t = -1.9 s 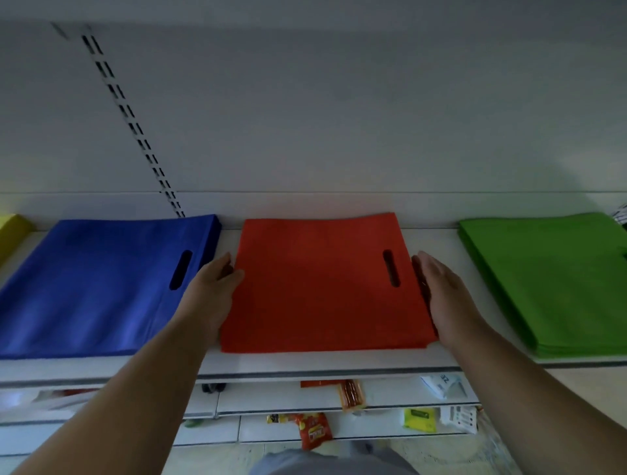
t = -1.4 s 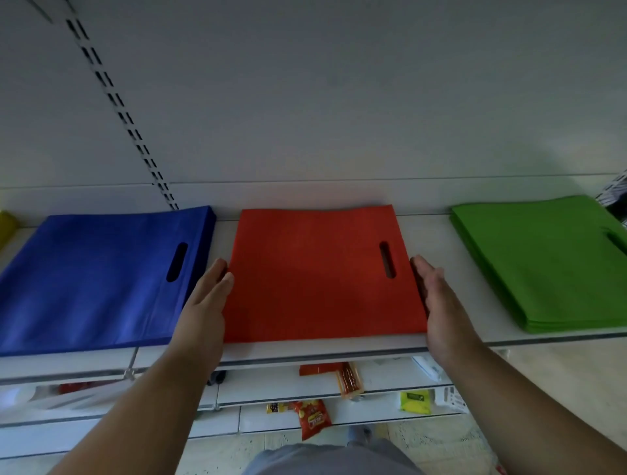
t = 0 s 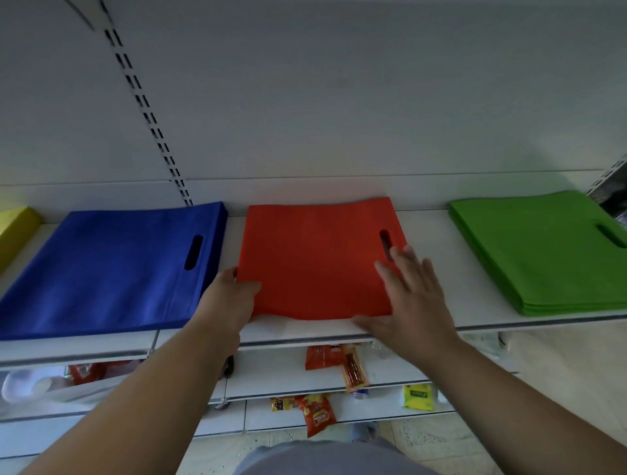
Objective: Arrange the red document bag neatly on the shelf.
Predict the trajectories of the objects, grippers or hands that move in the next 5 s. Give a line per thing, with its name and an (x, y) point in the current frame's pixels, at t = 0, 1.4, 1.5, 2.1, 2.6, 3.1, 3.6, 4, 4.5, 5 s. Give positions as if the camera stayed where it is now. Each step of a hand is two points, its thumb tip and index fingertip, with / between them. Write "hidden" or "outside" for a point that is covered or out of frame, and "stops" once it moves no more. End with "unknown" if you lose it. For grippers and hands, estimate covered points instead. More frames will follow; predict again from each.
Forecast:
right hand: (353, 313)/(378, 258) (396, 232)/(393, 249) (398, 227)/(396, 247) (398, 234)/(399, 247) (412, 210)/(395, 212) (398, 191)/(384, 199) (417, 267)/(415, 244) (405, 308)/(410, 261) (408, 310)/(412, 264) (289, 316)/(300, 278)

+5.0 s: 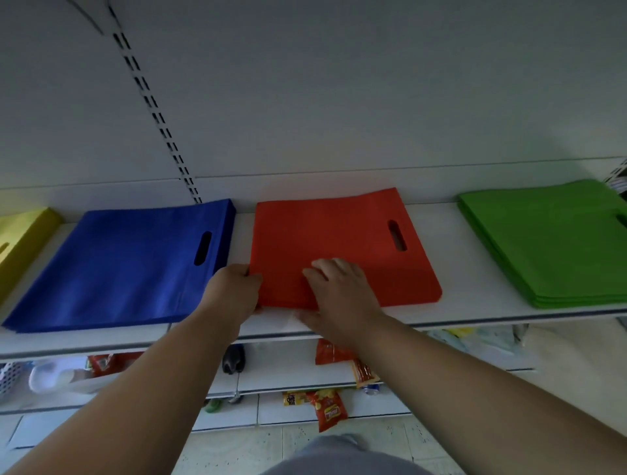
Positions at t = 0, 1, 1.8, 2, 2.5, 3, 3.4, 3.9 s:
left hand: (256, 274)/(266, 281) (251, 242)/(247, 233) (268, 214)/(266, 201) (273, 216)/(265, 209) (307, 220)/(298, 197) (305, 226)/(288, 202) stops
right hand: (295, 308)/(306, 271) (430, 219)/(403, 235) (423, 199)/(408, 196) (419, 199)/(402, 200) (325, 217)/(324, 193) (318, 228)/(329, 199) (348, 225)/(384, 192) (338, 251)/(351, 223)

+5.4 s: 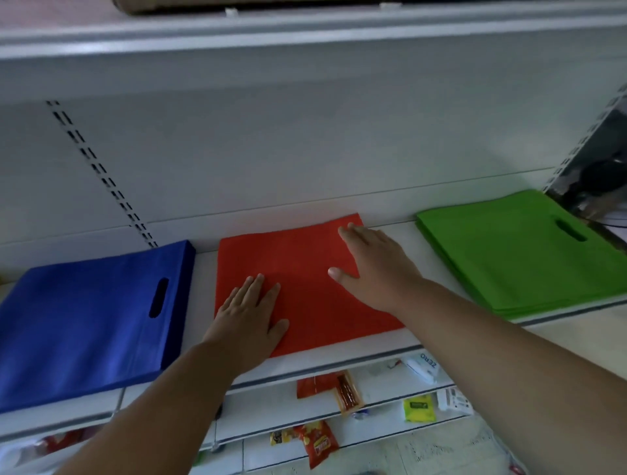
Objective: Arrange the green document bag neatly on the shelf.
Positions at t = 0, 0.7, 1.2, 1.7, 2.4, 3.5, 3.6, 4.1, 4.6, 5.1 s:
stack of green document bags: (513, 252) (513, 252) (508, 254) (474, 248) (478, 254) (468, 254) (476, 253) (478, 252) (477, 253) (467, 255)
left hand: (289, 315)/(277, 276) (453, 289)/(441, 277) (498, 268)/(467, 257) (458, 259)/(445, 240) (508, 309)/(454, 251) (464, 311)/(450, 266) (471, 299)/(454, 262) (460, 303)/(448, 262) (490, 299)/(453, 260) (464, 311)/(449, 273)
right hand: (329, 265)/(341, 219) (490, 225)/(496, 193) (542, 237)/(530, 209) (561, 293)/(547, 255) (607, 290)/(577, 242) (569, 302)/(563, 251) (551, 309)/(539, 266) (538, 298)/(524, 269) (521, 296)/(505, 270) (589, 292)/(575, 253)

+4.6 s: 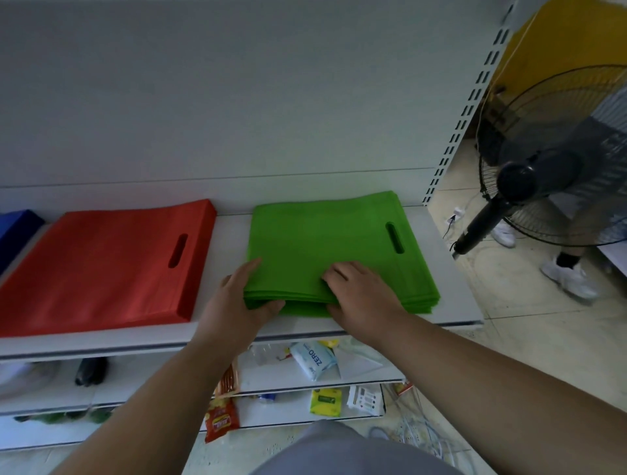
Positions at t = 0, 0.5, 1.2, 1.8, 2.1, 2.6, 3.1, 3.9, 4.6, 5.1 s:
stack of green document bags: (333, 253) (330, 255) (330, 254) (328, 256) (326, 256) (326, 256) (319, 259) (323, 256) (329, 250) (325, 251)
left hand: (281, 302)/(258, 257) (260, 312)/(260, 270) (269, 315)/(259, 285) (265, 314)/(259, 274) (267, 306)/(259, 249) (254, 299)/(263, 262) (249, 309)/(260, 267) (267, 315)/(255, 273) (258, 257)/(257, 264) (253, 266)/(267, 251)
right hand: (328, 303)/(323, 273) (411, 308)/(410, 264) (399, 311)/(410, 264) (403, 313)/(417, 279) (372, 314)/(386, 284) (302, 312)/(308, 290) (294, 321)/(305, 297) (401, 317)/(410, 259) (395, 236)/(394, 243) (397, 242)/(397, 230)

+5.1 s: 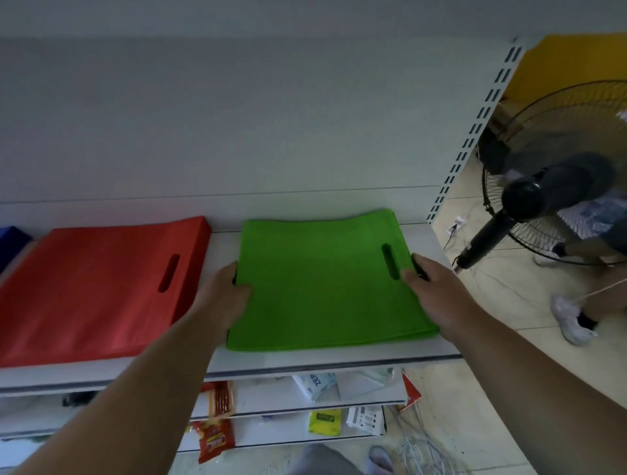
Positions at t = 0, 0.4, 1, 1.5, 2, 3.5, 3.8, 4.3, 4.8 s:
left hand: (248, 291)/(263, 275) (242, 275)/(239, 267) (244, 294)/(233, 270) (261, 347)/(243, 293) (254, 345)/(245, 298) (249, 273)/(243, 279) (256, 264)/(252, 273) (251, 257)/(261, 254) (244, 255)/(251, 239)
right hand: (401, 266)/(400, 252) (424, 253)/(408, 259) (389, 327)/(411, 281) (397, 340)/(418, 286) (401, 340)/(415, 290) (386, 261)/(392, 273) (390, 251)/(388, 257) (401, 242)/(407, 231) (408, 238)/(398, 234)

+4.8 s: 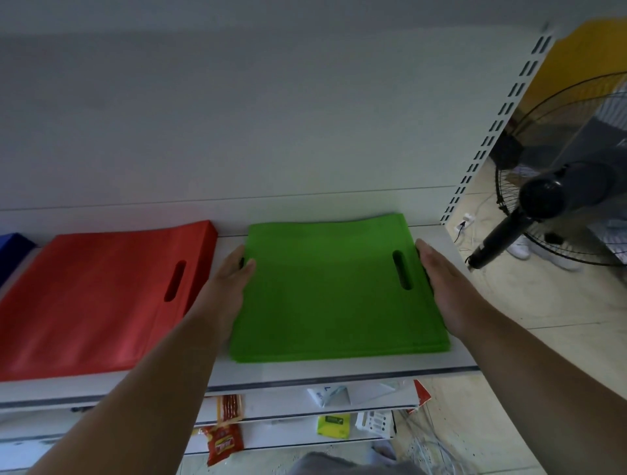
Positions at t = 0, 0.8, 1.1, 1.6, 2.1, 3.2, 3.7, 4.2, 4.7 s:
left hand: (253, 262)/(259, 244) (248, 286)/(240, 268) (250, 285)/(251, 268) (248, 292)/(249, 259) (243, 297)/(246, 270) (247, 276)/(254, 271) (247, 274)/(247, 255) (256, 306)/(251, 281) (266, 304)/(253, 278)
right hand: (425, 243)/(413, 237) (408, 275)/(419, 251) (399, 283)/(412, 258) (261, 346)/(279, 282) (430, 326)/(444, 269) (417, 264)/(421, 248) (410, 267)/(419, 251) (402, 354)/(419, 278) (408, 354)/(427, 288)

